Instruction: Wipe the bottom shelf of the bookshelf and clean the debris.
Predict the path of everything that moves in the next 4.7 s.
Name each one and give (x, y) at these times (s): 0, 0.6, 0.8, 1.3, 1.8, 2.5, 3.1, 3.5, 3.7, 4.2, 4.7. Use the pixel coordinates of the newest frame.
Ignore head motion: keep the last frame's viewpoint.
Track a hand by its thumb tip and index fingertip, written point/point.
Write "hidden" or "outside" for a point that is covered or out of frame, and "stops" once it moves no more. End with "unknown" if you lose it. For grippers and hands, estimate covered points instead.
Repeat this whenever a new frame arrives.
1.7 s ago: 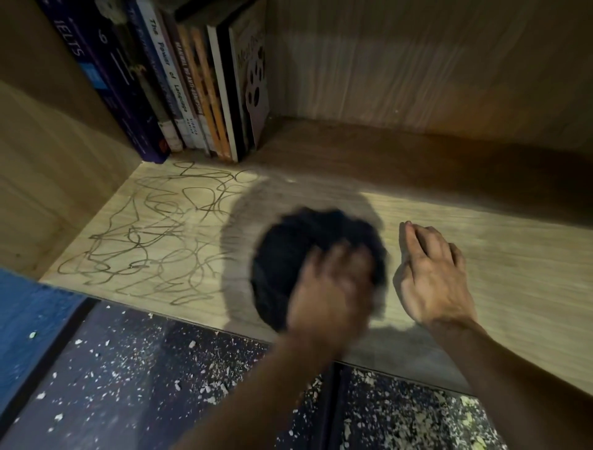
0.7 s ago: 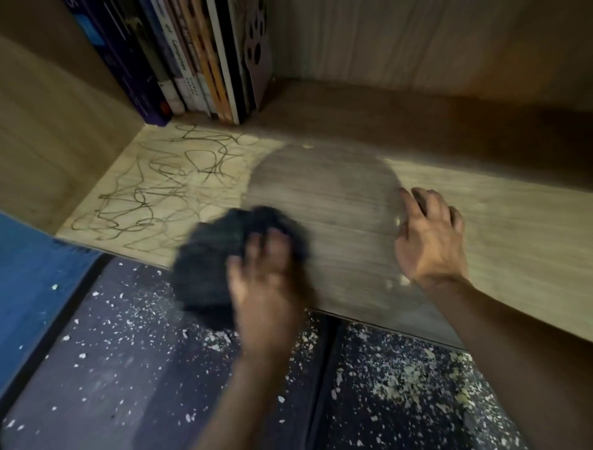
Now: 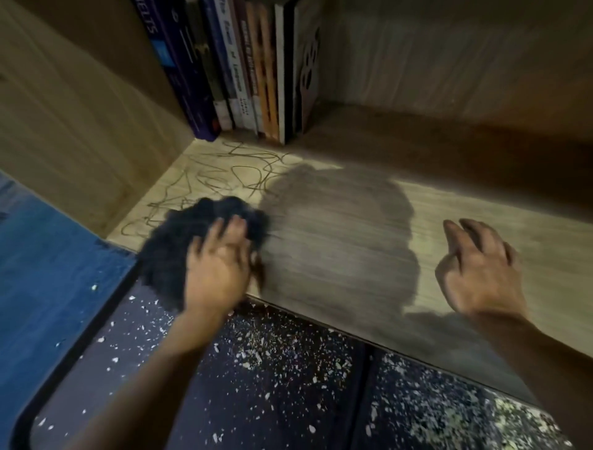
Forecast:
dark cleaning cloth: (202, 251) (290, 274) (179, 248) (286, 276) (201, 220) (295, 244) (307, 182) (366, 157) (314, 199) (343, 155) (299, 209)
left hand: (247, 244)/(242, 221) (321, 322)/(335, 292) (233, 248)/(230, 226) (318, 317)/(328, 285) (245, 216)/(251, 198) (187, 193)/(189, 189) (204, 197)/(207, 177) (208, 193)/(220, 169) (215, 193)/(222, 169) stops
right hand: (450, 256)/(447, 223) (365, 252)/(367, 226) (366, 252)/(366, 227) (364, 253)/(365, 224) (365, 252)/(367, 228) (362, 250)/(364, 226) (268, 181)/(283, 161) (326, 153)/(346, 137) (272, 192)/(278, 177) (306, 137)/(313, 137) (257, 202)/(262, 192)

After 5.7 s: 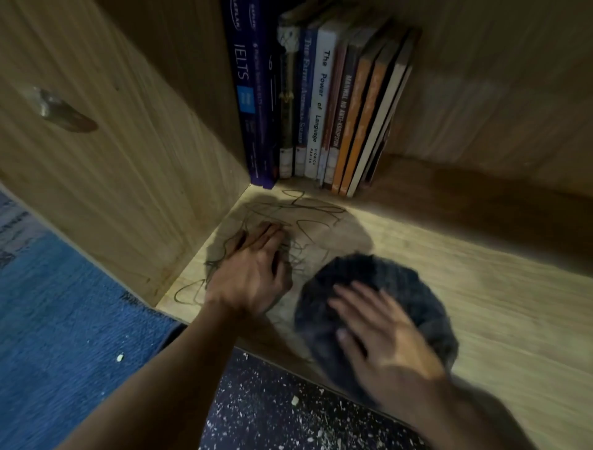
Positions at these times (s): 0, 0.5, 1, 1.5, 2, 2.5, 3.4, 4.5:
dark cleaning cloth: (375, 325) (413, 251) (344, 312) (362, 251) (344, 329) (349, 239) (349, 234) (316, 222)
left hand: (288, 253)/(289, 222) (287, 256)/(288, 222) (286, 252)/(289, 220) (270, 247)/(264, 207) (264, 254)/(263, 211) (267, 251)/(266, 208) (270, 246)/(264, 205) (268, 246)/(261, 198)
right hand: (337, 321)/(330, 301) (378, 236)/(379, 223) (307, 319)/(301, 296) (325, 243)/(324, 228) (304, 341)/(294, 321) (310, 233)/(311, 218) (314, 216)/(320, 206) (285, 209)/(289, 195)

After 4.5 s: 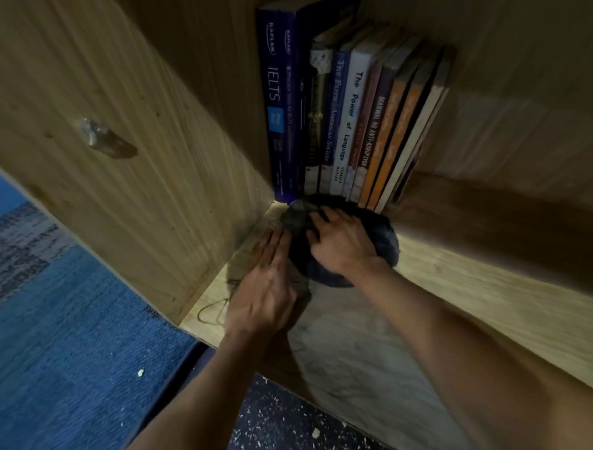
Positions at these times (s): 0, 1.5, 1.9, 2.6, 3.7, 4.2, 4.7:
dark cleaning cloth: (339, 240) (331, 254) (340, 241) (439, 308) outside outside (576, 325)
left hand: (293, 268)/(286, 217) (295, 261)/(281, 216) (290, 258)/(279, 216) (338, 298)/(325, 259) outside outside outside/(591, 308)
right hand: (309, 228)/(313, 212) (298, 246)/(302, 226) (310, 228)/(312, 212) (397, 294)/(399, 267) outside outside outside

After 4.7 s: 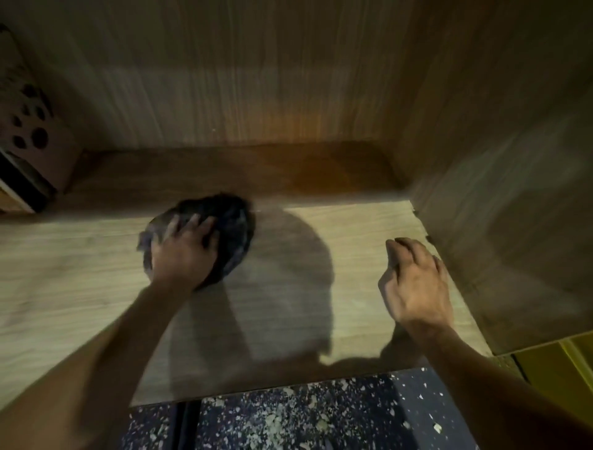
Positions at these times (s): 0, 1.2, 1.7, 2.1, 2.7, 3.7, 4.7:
dark cleaning cloth: (197, 239) outside outside outside outside outside outside
left hand: (220, 230)/(219, 221) outside outside outside outside outside (2, 285)/(17, 269)
right hand: (390, 267)/(392, 240) (38, 318)/(57, 293) (105, 307)/(105, 281) (106, 296)/(99, 279) (120, 283)/(119, 263) (127, 287)/(121, 265) (126, 285)/(126, 265)

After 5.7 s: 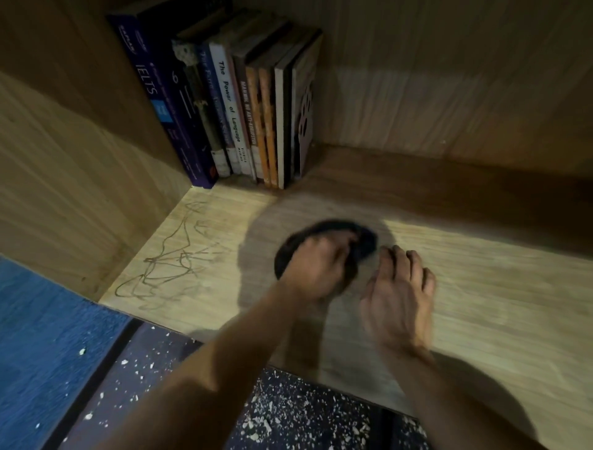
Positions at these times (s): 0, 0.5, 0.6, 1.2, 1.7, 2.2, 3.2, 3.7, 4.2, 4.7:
dark cleaning cloth: (324, 248) (300, 226) (306, 233) (333, 273) (350, 199) (313, 239) (405, 170) (390, 169) (379, 171) (354, 172)
left hand: (343, 243)/(345, 230) (318, 216)/(322, 204) (328, 225)/(331, 211) (281, 235)/(278, 208) (290, 250)/(270, 210) (285, 248)/(276, 219) (324, 210)/(333, 182) stops
right hand: (379, 277)/(389, 256) (372, 264)/(389, 240) (369, 262)/(387, 239) (347, 266)/(354, 246) (327, 200)/(336, 188) (303, 234)/(300, 223) (398, 164)/(408, 160) (381, 160)/(392, 157) (374, 163)/(378, 157) (352, 165)/(355, 161)

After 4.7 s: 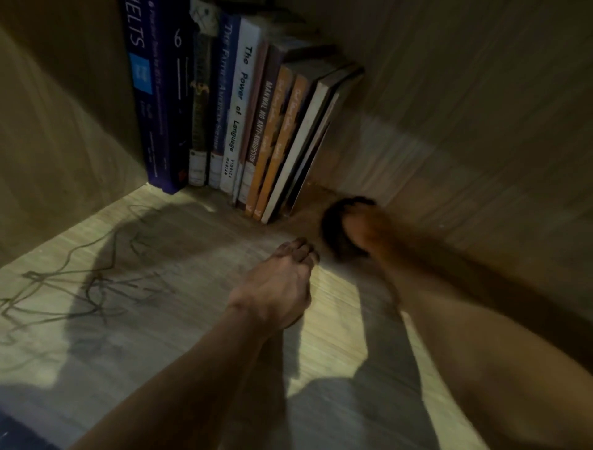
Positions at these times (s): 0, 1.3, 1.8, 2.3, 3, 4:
dark cleaning cloth: (346, 226) hidden (355, 284) (357, 340) (226, 285) (183, 286)

